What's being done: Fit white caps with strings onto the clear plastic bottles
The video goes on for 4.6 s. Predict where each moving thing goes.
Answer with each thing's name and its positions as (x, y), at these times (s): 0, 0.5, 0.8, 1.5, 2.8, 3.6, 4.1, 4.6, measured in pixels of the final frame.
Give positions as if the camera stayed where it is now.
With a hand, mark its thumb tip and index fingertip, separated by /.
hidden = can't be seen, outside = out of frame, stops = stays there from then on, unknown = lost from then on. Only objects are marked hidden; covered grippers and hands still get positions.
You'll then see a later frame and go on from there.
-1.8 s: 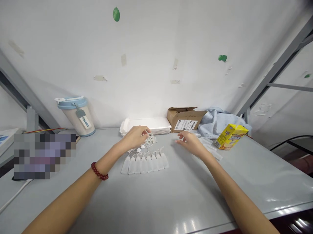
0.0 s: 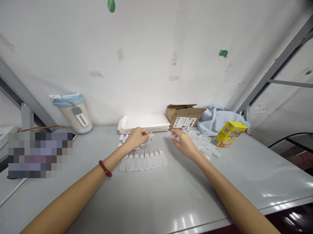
clear plastic bottle: (175, 136) (164, 140) (164, 141) (163, 139) (166, 139) (169, 150) (168, 157) (168, 157)
white cap with string: (148, 135) (156, 139) (157, 138) (159, 135) (165, 133) (167, 144) hidden hidden
left hand: (149, 137)/(149, 140) (159, 137)/(157, 137) (160, 136)/(156, 136) (161, 135)/(162, 137) (164, 141)/(169, 135) (170, 156)/(171, 148) (170, 161)/(169, 155) (170, 162)/(168, 157)
right hand: (173, 138)/(170, 132) (164, 142)/(161, 134) (163, 143)/(160, 135) (162, 141)/(162, 135) (167, 139)/(162, 134) (170, 145)/(165, 147) (170, 152)/(167, 154) (171, 152)/(166, 153)

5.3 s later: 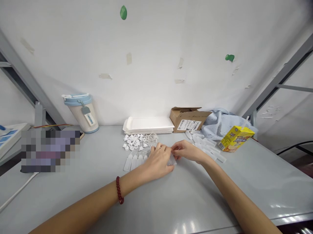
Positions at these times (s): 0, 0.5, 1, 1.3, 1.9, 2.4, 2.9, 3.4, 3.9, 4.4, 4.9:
clear plastic bottle: hidden hidden hidden hidden (188, 134) (186, 136) (182, 134) (179, 138) (177, 137) (168, 140) (168, 140)
white cap with string: hidden hidden hidden hidden hidden (146, 133) (148, 127) (151, 130) (151, 129) (163, 134) (164, 134)
left hand: (173, 165)/(171, 159) (173, 164)/(172, 158) (149, 133)/(150, 134) (144, 137)/(146, 139) (145, 138)/(147, 139) (146, 134)/(148, 138) (149, 127)/(149, 127) (152, 130)/(153, 131) (151, 131)/(153, 133) (162, 133)/(165, 135) (162, 134)/(167, 135)
right hand: (173, 154)/(170, 155) (173, 154)/(170, 155) (182, 140)/(179, 138) (189, 138)/(184, 132) (187, 139)/(186, 135) (188, 139)/(185, 134) (182, 135)/(179, 132) (175, 138)/(174, 135) (175, 138)/(173, 134) (168, 145)/(164, 137) (169, 144)/(165, 136)

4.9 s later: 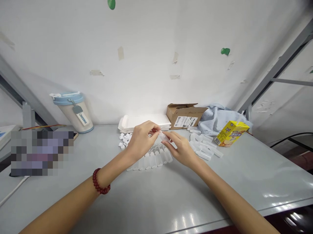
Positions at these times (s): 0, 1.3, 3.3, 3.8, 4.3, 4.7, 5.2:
clear plastic bottle: (163, 137) (169, 132) (172, 156) stops
clear plastic bottle: hidden hidden hidden hidden hidden (188, 142) (169, 137)
white cap with string: (159, 132) (167, 128) (169, 148) stops
white cap with string: hidden hidden hidden hidden (149, 133) (148, 129) (158, 133)
left hand: (157, 132)/(161, 133) (165, 139)/(172, 130) (166, 146)/(163, 137) (143, 141)/(146, 142) (145, 136)/(150, 136) (146, 131)/(149, 130) (158, 132)/(157, 132)
right hand: (164, 142)/(160, 134) (169, 134)/(168, 127) (180, 138)/(176, 140) (193, 137)/(192, 137) (190, 139)/(190, 137) (191, 144)/(189, 142) (169, 139)/(168, 136)

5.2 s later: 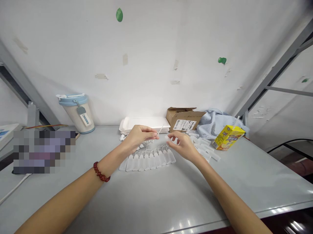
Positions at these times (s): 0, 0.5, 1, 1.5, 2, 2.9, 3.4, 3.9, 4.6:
clear plastic bottle: (169, 139) (164, 141) (165, 139) (165, 138) (165, 139) (164, 136) (166, 140) (167, 141) (152, 157)
white cap with string: (158, 135) (160, 137) (161, 136) (162, 134) (161, 134) (166, 134) (167, 134) (167, 133) (152, 149)
left hand: (159, 134)/(158, 134) (161, 136)/(161, 136) (164, 137)/(164, 138) (164, 137)/(164, 140) (166, 137)/(165, 140) (162, 137)/(165, 133) (170, 149)/(172, 136) (168, 147)/(172, 136) (154, 165)/(158, 151)
right hand: (168, 140)/(167, 138) (163, 143)/(162, 140) (164, 142)/(164, 138) (163, 141)/(164, 138) (164, 140)/(164, 138) (166, 138)/(167, 137) (167, 137)/(167, 136) (167, 137)/(167, 137) (151, 153)/(154, 153)

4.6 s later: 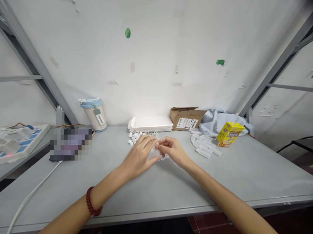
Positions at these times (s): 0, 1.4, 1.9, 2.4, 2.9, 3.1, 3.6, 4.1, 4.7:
clear plastic bottle: (157, 150) (179, 152) stops
clear plastic bottle: hidden hidden hidden (192, 133) (192, 135) (192, 135) (187, 137) (170, 135) (155, 148)
white cap with string: (157, 143) (177, 146) stops
white cap with string: hidden hidden hidden hidden hidden (147, 136) (144, 124) (143, 139) (148, 144)
left hand: (159, 156)/(162, 143) (179, 149)/(175, 139) (144, 132)/(148, 134) (142, 137)/(148, 140) (145, 139)/(148, 138) (144, 138)/(147, 140) (141, 124)/(144, 124) (143, 139)/(144, 142) (146, 144)/(149, 146)
right hand: (156, 145)/(159, 146) (182, 146)/(183, 149) (189, 135)/(186, 136) (193, 135)/(190, 131) (191, 136)/(190, 132) (192, 137)/(192, 134) (190, 139)/(189, 136) (170, 138)/(168, 134) (158, 153)/(155, 148)

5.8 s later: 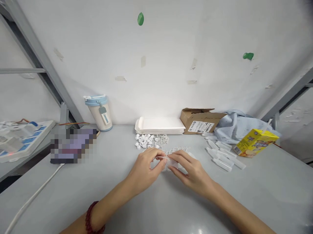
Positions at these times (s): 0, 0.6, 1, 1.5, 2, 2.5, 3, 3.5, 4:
clear plastic bottle: (170, 162) (169, 161) (171, 166) (170, 163) (170, 170) (137, 196) (134, 193) (138, 192) (137, 189)
white cap with string: (165, 157) (166, 157) (167, 158) (169, 156) (171, 161) (140, 178) (138, 176) (142, 176) (142, 174)
left hand: (165, 160)/(167, 161) (167, 161)/(169, 159) (166, 161)/(172, 159) (165, 166)/(173, 155) (170, 173)/(174, 159) (135, 205)/(142, 186) (133, 199)/(141, 182) (136, 203)/(145, 179) (138, 199)/(143, 178)
right hand: (172, 167)/(167, 159) (171, 167)/(167, 158) (173, 164)/(165, 153) (170, 164)/(168, 156) (166, 165)/(167, 161) (158, 201)/(159, 202) (158, 195)/(159, 198) (160, 195)/(160, 197) (162, 194)/(162, 194)

